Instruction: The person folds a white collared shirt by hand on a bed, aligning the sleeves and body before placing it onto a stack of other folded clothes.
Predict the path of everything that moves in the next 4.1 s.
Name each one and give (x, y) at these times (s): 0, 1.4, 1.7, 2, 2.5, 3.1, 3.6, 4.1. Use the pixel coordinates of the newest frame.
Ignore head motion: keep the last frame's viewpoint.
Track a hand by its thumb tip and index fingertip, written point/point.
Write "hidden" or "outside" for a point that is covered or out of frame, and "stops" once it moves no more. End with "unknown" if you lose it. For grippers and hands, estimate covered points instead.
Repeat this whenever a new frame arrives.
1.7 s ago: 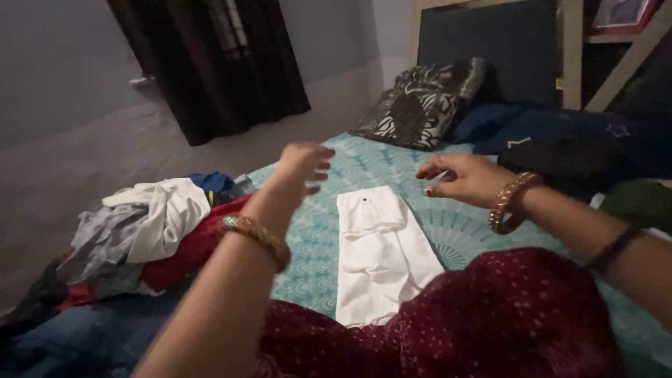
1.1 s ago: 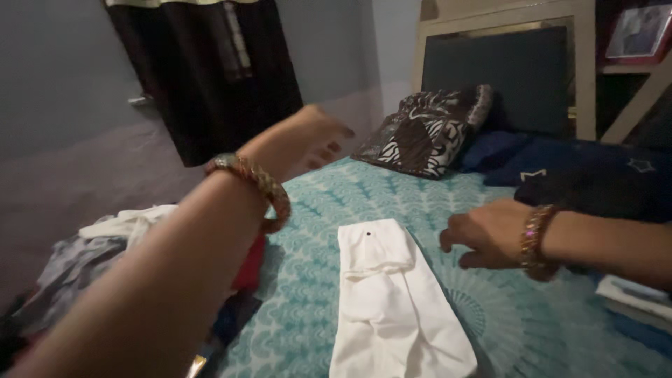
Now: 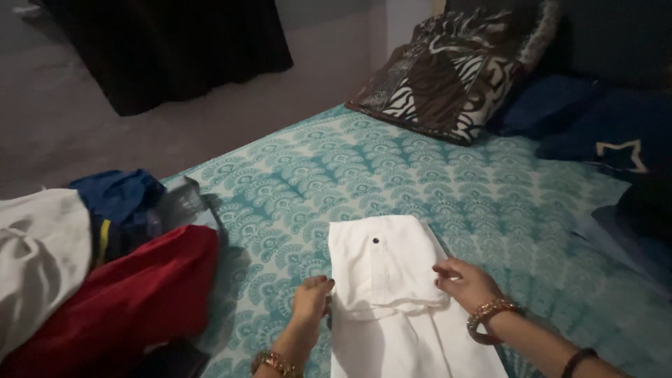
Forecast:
white collared shirt: (397, 311) (396, 298) (399, 305) (397, 308) (399, 310) (402, 300) (418, 366) (417, 367)
left hand: (332, 282)/(330, 279) (341, 240)/(340, 238) (350, 235)/(349, 238) (353, 234)/(347, 221) (351, 238)/(338, 233) (345, 249)/(350, 232) (337, 315)/(352, 301) (336, 334)/(340, 340)
right hand: (437, 282)/(436, 270) (417, 229)/(421, 231) (415, 226)/(409, 239) (406, 231)/(408, 229) (410, 225)/(431, 211) (423, 225)/(419, 211) (472, 291)/(457, 288) (468, 304)/(461, 294)

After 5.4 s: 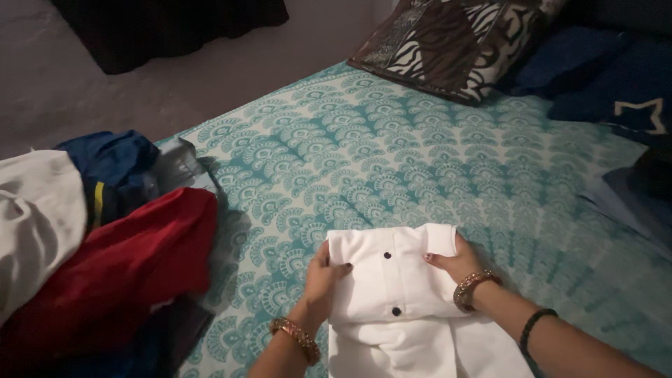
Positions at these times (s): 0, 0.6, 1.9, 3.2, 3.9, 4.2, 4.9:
white collared shirt: (404, 310) (408, 320) (404, 327) (401, 271) (396, 269) (399, 261) (389, 263)
left hand: (350, 268)/(345, 240) (323, 366)/(353, 348) (345, 375)/(356, 357) (330, 269)/(310, 251) (356, 277)/(361, 265) (367, 272)/(367, 262) (369, 284)/(371, 277)
right hand: (425, 256)/(433, 236) outside/(489, 373) (494, 331)/(477, 328) (462, 262)/(458, 240) (406, 270)/(393, 267) (391, 274)/(383, 263) (395, 286)/(391, 279)

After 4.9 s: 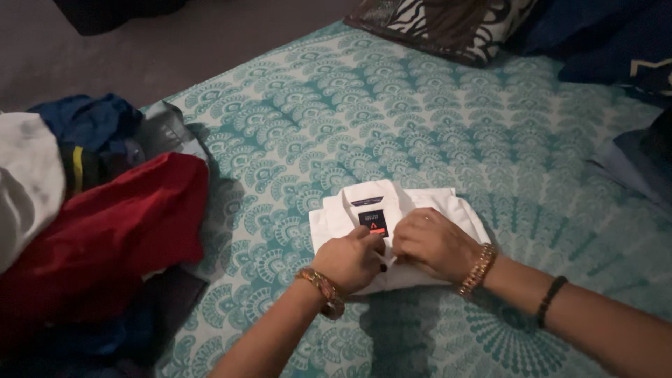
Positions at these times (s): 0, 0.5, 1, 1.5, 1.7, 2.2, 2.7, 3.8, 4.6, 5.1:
left hand: (375, 259)/(376, 251) (377, 254)/(374, 250) (381, 247)/(383, 248) (376, 251)/(379, 250) (380, 248)/(383, 249) (383, 259)/(381, 252) (372, 241)/(377, 245) (374, 251)/(380, 251) (387, 261)/(378, 250) (382, 254)/(372, 257)
right hand: (403, 262)/(399, 254) (403, 251)/(398, 244) (394, 257)/(395, 248) (395, 242)/(393, 235) (392, 242)/(387, 237) (386, 251)/(380, 238) (384, 244)/(383, 238) (387, 255)/(382, 242) (386, 250)/(382, 242) (386, 249)/(382, 243)

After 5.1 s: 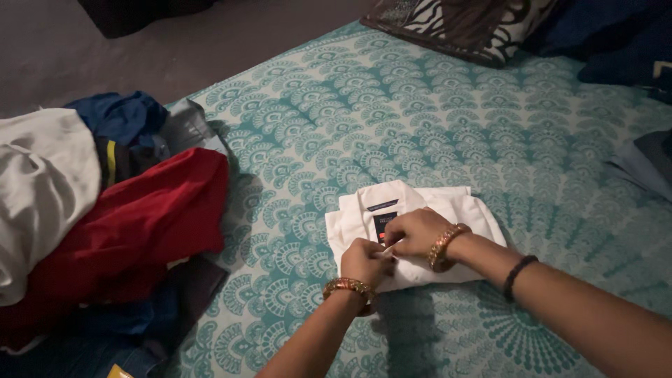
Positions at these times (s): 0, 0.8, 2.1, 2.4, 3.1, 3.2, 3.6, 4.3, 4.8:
left hand: (393, 255)/(382, 258) (386, 260)/(386, 255) (395, 255)/(393, 254) (388, 251)/(390, 255) (390, 253)/(395, 254) (392, 252)/(397, 251) (393, 248)/(394, 255) stops
right hand: (397, 249)/(393, 243) (408, 254)/(401, 245) (406, 243)/(404, 237) (405, 254)/(402, 248) (410, 261)/(409, 252) (409, 261)/(406, 252) (402, 255)/(403, 246) (403, 248)/(399, 240) (401, 250)/(393, 245)

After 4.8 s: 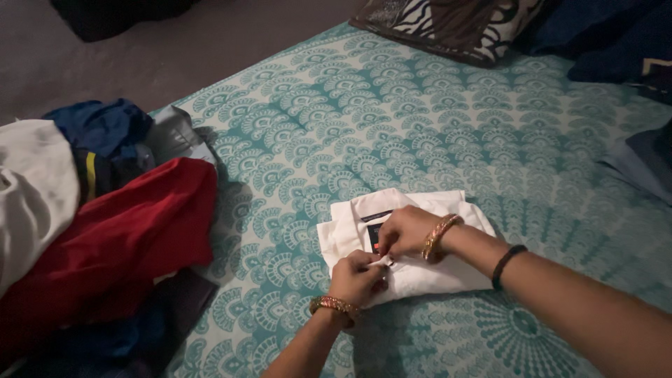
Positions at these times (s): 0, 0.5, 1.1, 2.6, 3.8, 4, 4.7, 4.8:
left hand: (383, 267)/(384, 264) (394, 274)/(383, 265) (383, 277)/(382, 273) (383, 264)/(382, 267) (368, 231)/(367, 226) (370, 234)/(369, 199) (362, 214)/(350, 198) (347, 209)/(348, 198)
right hand: (392, 257)/(384, 251) (389, 259)/(384, 252) (398, 267)/(389, 258) (404, 264)/(392, 238) (398, 235)/(406, 219) (398, 237)/(397, 213) (409, 203)/(410, 187) (414, 199)/(411, 184)

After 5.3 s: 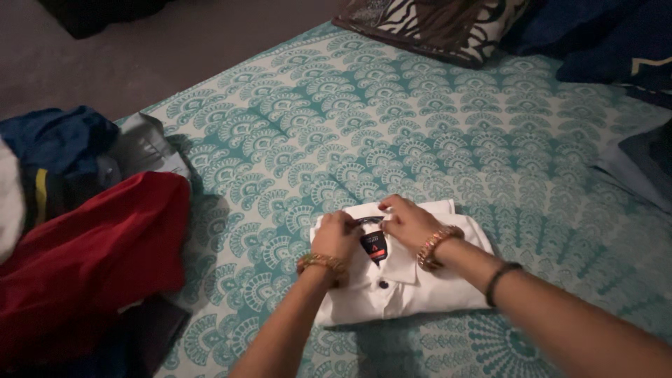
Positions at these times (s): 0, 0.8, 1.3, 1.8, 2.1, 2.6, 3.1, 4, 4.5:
white collared shirt: (400, 262) (398, 256) (406, 262) (437, 240) (507, 212) outside outside outside outside
left hand: (357, 229)/(347, 222) (322, 257)/(306, 258) (338, 254)/(343, 259) (370, 246)/(355, 207) (427, 206)/(411, 154) outside outside outside outside
right hand: (384, 225)/(386, 208) (444, 225)/(479, 197) (456, 226)/(449, 238) (490, 225)/(496, 191) (588, 200)/(583, 162) outside outside outside outside

